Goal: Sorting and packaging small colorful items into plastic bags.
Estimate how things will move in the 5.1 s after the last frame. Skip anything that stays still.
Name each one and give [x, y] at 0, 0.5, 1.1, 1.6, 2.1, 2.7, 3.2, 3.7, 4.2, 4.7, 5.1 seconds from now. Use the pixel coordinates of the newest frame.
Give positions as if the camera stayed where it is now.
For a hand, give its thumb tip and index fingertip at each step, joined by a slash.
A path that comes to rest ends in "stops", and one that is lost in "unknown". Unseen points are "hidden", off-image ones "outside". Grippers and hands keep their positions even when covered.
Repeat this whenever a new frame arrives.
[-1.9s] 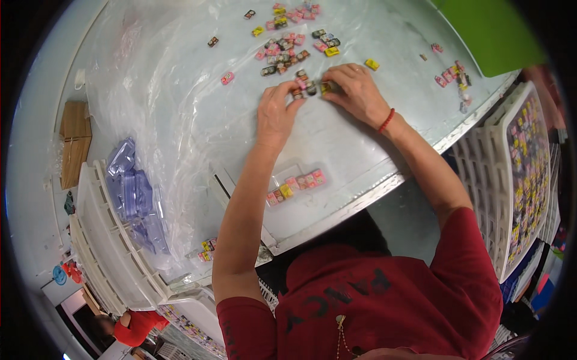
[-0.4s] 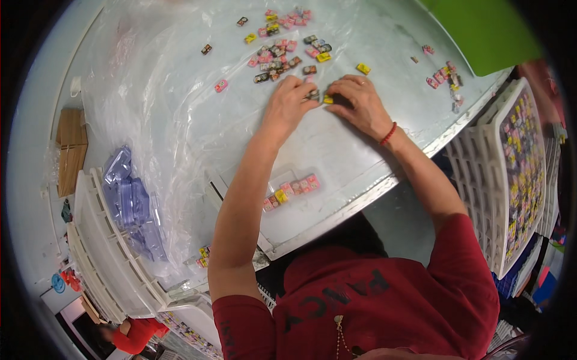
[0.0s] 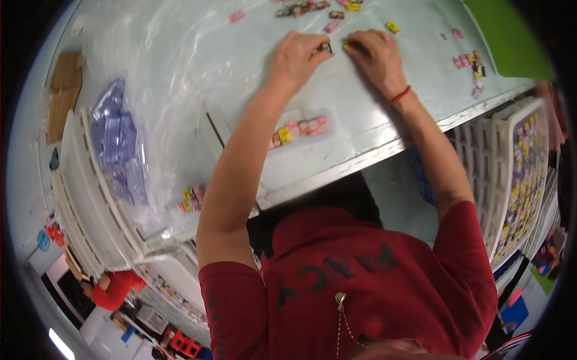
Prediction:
clear plastic tray with pink erasers: [297, 129] [297, 129] [297, 129] [297, 129] [297, 129] [298, 134] [291, 140] [291, 141] [291, 142] [286, 153] [286, 153]
small yellow eraser: [347, 47] [299, 113] [304, 122] [304, 124] [305, 119] [307, 114] [307, 118] [304, 120] [301, 123] [297, 126] [297, 126]
small black eraser: [325, 48] [285, 116] hidden hidden hidden [296, 116] [296, 120] [294, 121] [296, 121] [284, 116] [281, 113]
left hand: [325, 56]/[323, 42] [286, 122]/[282, 112] [293, 133]/[291, 121] [304, 153]/[294, 121] [308, 155]/[295, 121] [259, 142]/[258, 132] [282, 123]/[278, 113] [281, 123]/[276, 113] [279, 124]/[274, 114] [281, 123]/[281, 110] [275, 120]/[279, 106]
right hand: [348, 50]/[351, 42] [305, 118]/[298, 106] [310, 129]/[304, 118] [312, 132]/[306, 121] [311, 131]/[303, 116] [336, 121]/[335, 106] [315, 121]/[306, 109] [306, 121]/[295, 111] [300, 114]/[297, 108] [291, 120]/[291, 116] [293, 122]/[284, 110]

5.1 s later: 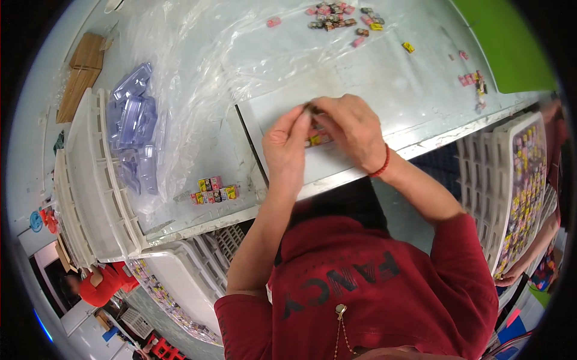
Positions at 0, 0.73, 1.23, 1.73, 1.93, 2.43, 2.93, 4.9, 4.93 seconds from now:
small black eraser: [311, 108] [314, 111] [319, 118] [318, 121] [318, 121] [318, 120] hidden hidden hidden
left hand: [305, 113]/[309, 102] [301, 113]/[311, 102] [305, 125]/[304, 114] [305, 124]/[305, 112] [304, 123]/[304, 113] [295, 113]/[295, 110] [305, 122]/[305, 114] [317, 151]/[309, 120] [314, 148]/[303, 118]
right hand: [323, 117]/[318, 103] [317, 123]/[318, 103] [327, 123]/[324, 111] [328, 128]/[321, 115] [330, 132]/[321, 119] [323, 134]/[323, 114] [321, 131]/[311, 124] [322, 164]/[323, 119] [324, 158]/[326, 115]

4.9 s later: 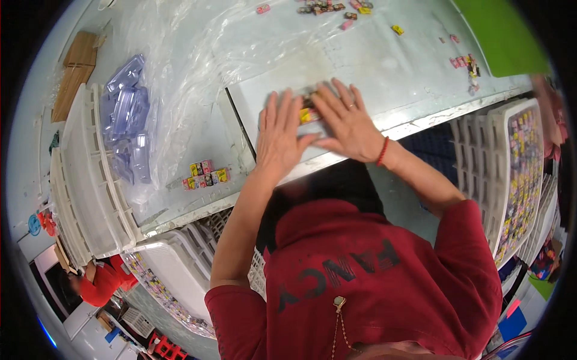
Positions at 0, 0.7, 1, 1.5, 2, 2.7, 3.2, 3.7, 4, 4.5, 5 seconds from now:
clear plastic tray with pink erasers: [307, 115] [296, 116] [207, 167] [200, 176] stops
clear plastic blister tray: hidden hidden hidden hidden [145, 140] [141, 143] [128, 159] [288, 109] [294, 113] stops
small yellow eraser: hidden [298, 105] [210, 155] [205, 166] stops
small black eraser: hidden [289, 106] [202, 158] [195, 168] [194, 169] [194, 169] [194, 169] [194, 169] hidden hidden hidden
small brown eraser: hidden [276, 110] [195, 159] [188, 170] [188, 170] [188, 170] [188, 170] [188, 170] hidden hidden hidden
bunch of small colorful erasers: [321, 6] [321, 6] [321, 6] [321, 6] [321, 6] [321, 6] [321, 6] [321, 6] [318, 1] [309, 37] [305, 28]
left hand: [306, 129]/[293, 99] [259, 125]/[260, 123] [183, 167]/[186, 163] [171, 169]/[169, 166] [154, 146]/[151, 145] [149, 148]/[149, 148] [127, 162]/[131, 162] [308, 126]/[299, 115] [270, 28]/[253, 7] [266, 0]/outside [285, 23]/[286, 10]
right hand: [316, 138]/[317, 94] [333, 105]/[335, 108] [243, 155]/[248, 156] [240, 159]/[251, 159] [262, 151]/[263, 153] [263, 157]/[263, 156] [254, 164]/[254, 160] [324, 30]/[327, 16] [293, 13]/outside outside [307, 10]/outside

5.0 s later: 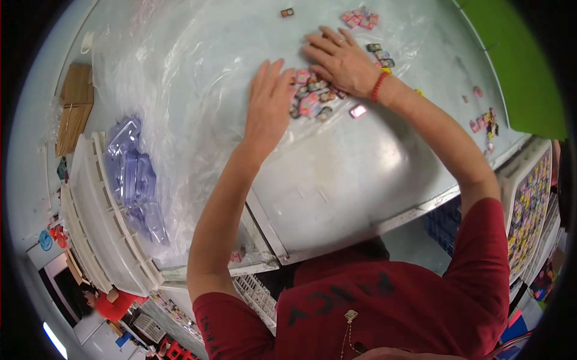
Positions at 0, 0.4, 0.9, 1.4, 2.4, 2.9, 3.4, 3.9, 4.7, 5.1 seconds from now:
bunch of small colorful erasers: [313, 94] [323, 81] stops
small black eraser: hidden hidden [296, 138] [308, 138] [326, 144] [329, 147] [328, 165] stops
row of dark and pale blue erasers: hidden hidden hidden hidden hidden [342, 139] [349, 161] stops
small brown eraser: hidden hidden [337, 134] [337, 134] [350, 163] [359, 180] stops
small pink eraser: [358, 111] [358, 111] [358, 111] [358, 111] [358, 111] [358, 111] [358, 111] [358, 111] [358, 111] [369, 117]
left hand: [291, 90]/[291, 74] [303, 132]/[300, 113] [301, 139]/[296, 124] [312, 135]/[304, 117] [329, 150]/[319, 129] [332, 147]/[329, 124] [312, 113]/[312, 100] [325, 111]/[327, 100] [325, 168]/[324, 149] [334, 163]/[334, 144]
right hand: [316, 67]/[305, 48] [318, 130]/[310, 110] [344, 121]/[339, 109] [349, 123]/[347, 113] [355, 144]/[358, 138] [353, 140]/[347, 123] [328, 122]/[329, 112] [362, 113]/[365, 107] [374, 151]/[377, 139] [357, 148]/[348, 130]

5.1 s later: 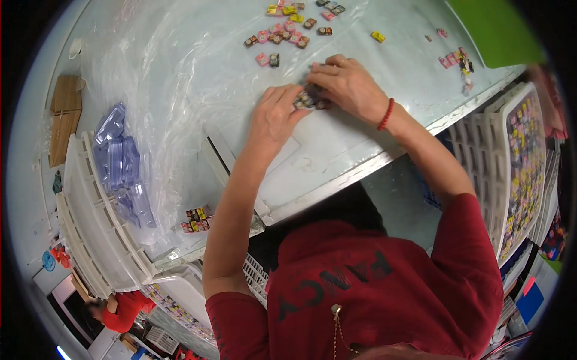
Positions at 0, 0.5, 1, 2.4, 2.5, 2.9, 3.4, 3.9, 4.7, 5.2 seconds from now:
small black eraser: [298, 102] [301, 97] [303, 93] [311, 107] [312, 107] [307, 79] [284, 107] [297, 105] [290, 106] [291, 102]
row of dark and pale blue erasers: [309, 94] [316, 90] [325, 86] stops
small yellow eraser: [343, 88] [344, 87] [346, 86] [346, 86] [346, 86] [345, 86] [345, 86] [355, 81] [352, 84] [346, 84]
left hand: [305, 109]/[301, 89] [308, 103]/[307, 81] [308, 105]/[305, 80] [309, 115]/[309, 99] [310, 115]/[311, 100] [299, 87]/[299, 69] [285, 115]/[282, 101] [302, 115]/[297, 95] [294, 113]/[287, 94] [298, 117]/[287, 96]
right hand: [325, 91]/[312, 74] [334, 97]/[320, 79] [366, 100]/[355, 73] [341, 69]/[336, 60] [341, 70]/[336, 62] [333, 95]/[329, 83] [352, 94]/[341, 69] [354, 89]/[346, 70] [354, 89]/[350, 74] [349, 91]/[342, 71]

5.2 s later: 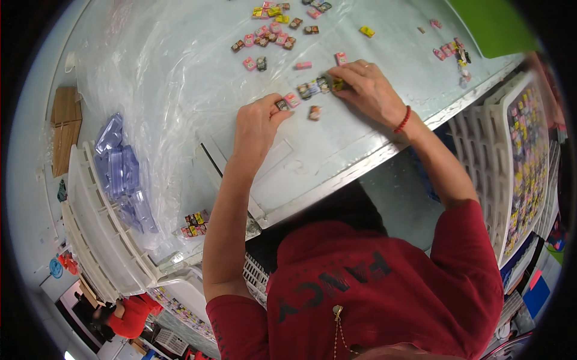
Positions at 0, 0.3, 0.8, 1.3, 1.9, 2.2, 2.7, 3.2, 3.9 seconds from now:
small black eraser: [281, 105] [284, 104] hidden hidden hidden hidden hidden hidden [247, 173]
small pink eraser: [292, 100] [294, 99] [297, 90] hidden hidden hidden hidden hidden [255, 168]
row of dark and pale blue erasers: [314, 87] [313, 88] [307, 88] [299, 95] [263, 166] [263, 164] [265, 159] [267, 158] [270, 157]
small yellow eraser: [337, 84] [333, 87] hidden hidden hidden hidden hidden hidden [287, 146]
left hand: [289, 119]/[278, 99] [295, 109]/[284, 86] [301, 98]/[301, 80] [294, 99]/[296, 87] [262, 175]/[259, 165] [267, 176]/[262, 167] [275, 180]/[254, 157] [280, 177]/[269, 154] [257, 190]/[226, 171]
right hand: [341, 90]/[331, 70] [331, 95]/[319, 71] [324, 86]/[310, 71] [317, 88]/[305, 75] [284, 158]/[269, 149] [286, 166]/[273, 150] [289, 184]/[280, 154] [289, 193]/[280, 154] [373, 32]/[368, 21]

